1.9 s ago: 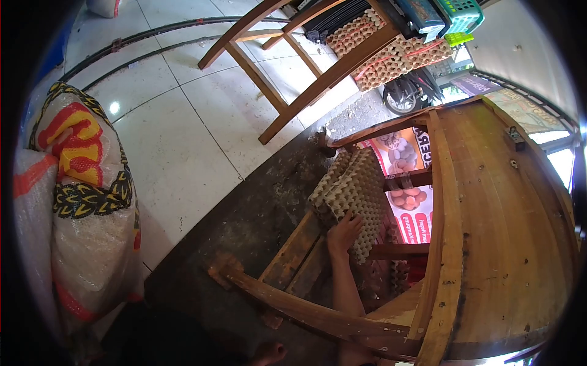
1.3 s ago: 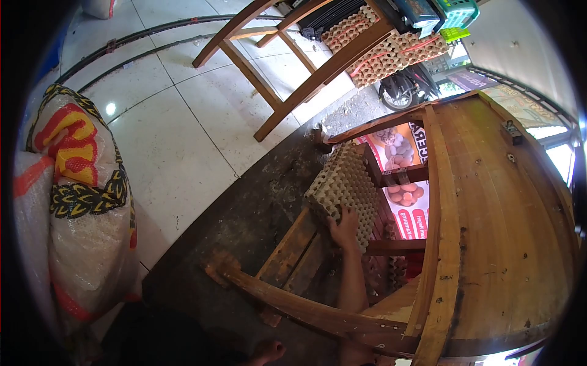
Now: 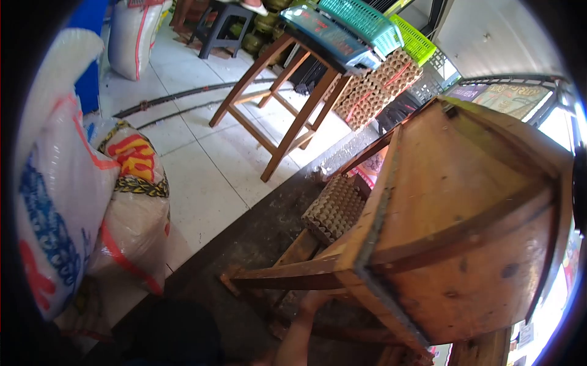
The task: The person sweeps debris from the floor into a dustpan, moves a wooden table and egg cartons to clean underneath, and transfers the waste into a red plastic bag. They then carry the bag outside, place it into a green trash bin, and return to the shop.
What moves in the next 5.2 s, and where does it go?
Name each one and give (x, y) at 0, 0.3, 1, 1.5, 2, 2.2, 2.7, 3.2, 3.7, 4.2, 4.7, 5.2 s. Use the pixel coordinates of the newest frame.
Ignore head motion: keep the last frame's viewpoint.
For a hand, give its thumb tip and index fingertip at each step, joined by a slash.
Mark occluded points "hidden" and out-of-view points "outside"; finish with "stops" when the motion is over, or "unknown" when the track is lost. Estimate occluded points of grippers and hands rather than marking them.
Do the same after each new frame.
left hand: (329, 293)/(328, 291) (291, 340)/(286, 338) unknown
right hand: (308, 284)/(316, 277) (317, 303)/(317, 295) unknown

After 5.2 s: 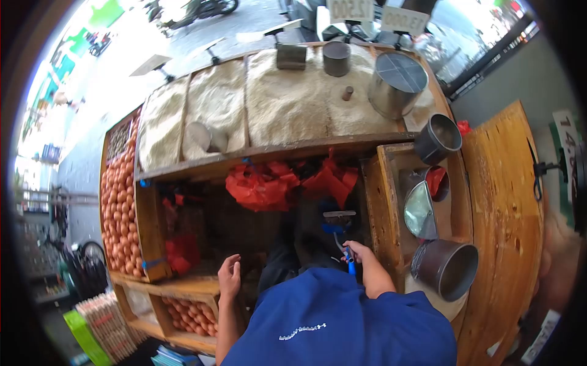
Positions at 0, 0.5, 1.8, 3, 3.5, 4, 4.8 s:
blue long-handled dustpan: (336, 227) (343, 248) stops
red plastic bag: hidden hidden (308, 213) (323, 211) (310, 204) (321, 239) (355, 257)
left hand: (236, 263)/(237, 257) (231, 192)/(234, 188) (314, 200)/(310, 203) (302, 174)/(299, 181) (331, 172)/(324, 174) (325, 179)/(318, 178) (326, 239)/(333, 233)
right hand: (344, 243)/(342, 250) (336, 198)/(343, 192) (309, 216)/(317, 217) (336, 226)/(332, 226) (304, 214)/(311, 210) (338, 275)/(338, 265) (410, 307)/(416, 296)

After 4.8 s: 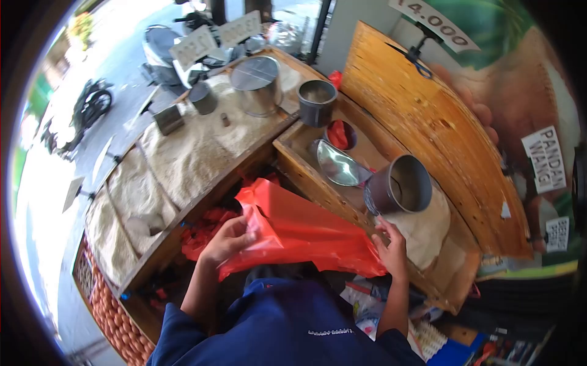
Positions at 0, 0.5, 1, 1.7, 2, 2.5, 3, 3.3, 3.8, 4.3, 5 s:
blue long-handled dustpan: (310, 240) (310, 240) (310, 240) (295, 236) (294, 242) (304, 255) (310, 260) stops
small metal-handled broom: (306, 227) (306, 227) (306, 227) (312, 226) (313, 223) (316, 232) (319, 227) (316, 226) (300, 221) (304, 221) (290, 196)
red plastic bag: (298, 233) (261, 297) (265, 288) (262, 261) (271, 253) (287, 267) stops
left hand: (256, 233)/(261, 226) (244, 320)/(245, 330) (280, 326)/(267, 317) (278, 265)/(277, 267) (280, 251)/(273, 248) (323, 242)/(326, 238) (328, 237)/(327, 239) (326, 235)/(322, 238) (304, 228)/(304, 232) (316, 234)/(309, 234) (293, 179)/(286, 177)
right hand: (380, 238)/(378, 227) (279, 329)/(270, 315) (291, 304)/(284, 293) (312, 239)/(314, 233) (313, 237)/(314, 239) (324, 242)/(323, 244) (330, 238)/(328, 234) (328, 235)/(325, 234) (340, 242)/(338, 240) (343, 253)/(339, 253) (341, 259)/(339, 259)

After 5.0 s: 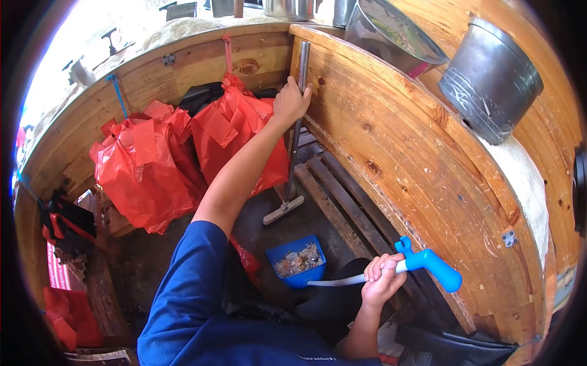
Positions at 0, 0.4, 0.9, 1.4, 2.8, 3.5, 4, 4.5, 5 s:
blue long-handled dustpan: (298, 262) (295, 267) (290, 264) (263, 247) (238, 248) (247, 245) (252, 249) (247, 257) (245, 265)
small metal-handled broom: (294, 142) (287, 125) (277, 201) stops
red plastic bag: (247, 259) (247, 259) (247, 259) (223, 254) (236, 220) (247, 226) (238, 230) (228, 248) (224, 246)
left hand: (309, 87)/(297, 88) (291, 87)/(277, 66) (293, 111)/(291, 100) (230, 246)/(229, 239) (262, 238)/(263, 228) (244, 252)/(243, 252) (252, 258)/(241, 251) (259, 253)/(254, 244) (254, 260)/(249, 249)
right hand: (393, 259)/(385, 263) (381, 251)/(379, 256) (344, 254)/(343, 261) (337, 235)/(337, 250) (321, 238)/(328, 249) (330, 231)/(333, 244) (332, 213)/(332, 228) (308, 224)/(316, 236) (308, 211)/(312, 225)

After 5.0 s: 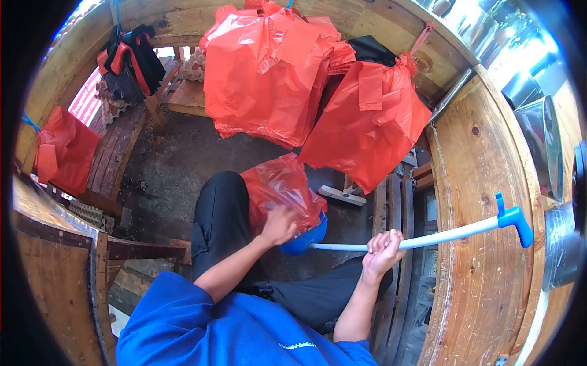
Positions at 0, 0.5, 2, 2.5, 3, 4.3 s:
blue long-handled dustpan: (305, 234) (296, 218) (251, 204) (259, 210) (243, 197) (331, 217)
red plastic bag: (283, 196) (297, 183) (264, 213) (260, 217) (262, 216) (275, 216)
left hand: (294, 227)/(298, 214) (277, 217)/(276, 203) (276, 242)/(280, 243) (275, 211)/(267, 214) (260, 204)/(258, 203) (258, 204)/(256, 202)
right hand: (397, 229)/(391, 243) (431, 222)/(419, 238) (262, 96)/(269, 116) (264, 117)/(272, 134) (264, 121)/(273, 141) (427, 229)/(426, 242)

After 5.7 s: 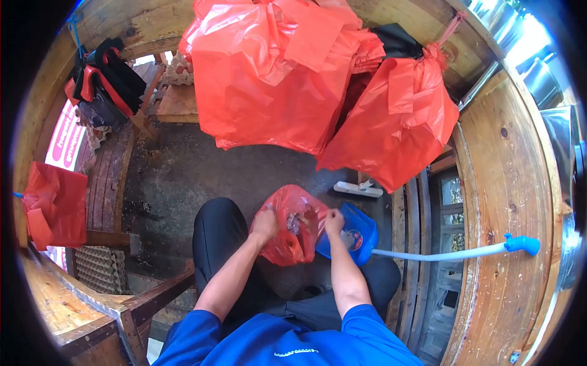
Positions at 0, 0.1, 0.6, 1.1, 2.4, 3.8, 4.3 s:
blue long-handled dustpan: (352, 235) (352, 235) (352, 235) (352, 235) (350, 238) (374, 274) (361, 315)
red plastic bag: (292, 225) (295, 223) (296, 223) (313, 226) (295, 214) (298, 214) (294, 224)
left hand: (272, 218)/(271, 212) (270, 213)/(269, 208) (263, 198)/(261, 196) (280, 220)/(277, 210) (262, 207)/(260, 192) (294, 247)/(297, 237) (297, 254)/(303, 249)
right hand: (328, 210)/(328, 211) (338, 203)/(335, 206) (351, 203)/(346, 207) (365, 216)/(361, 217) (415, 241)/(410, 249) (552, 267)/(537, 279) (557, 219)/(543, 232)

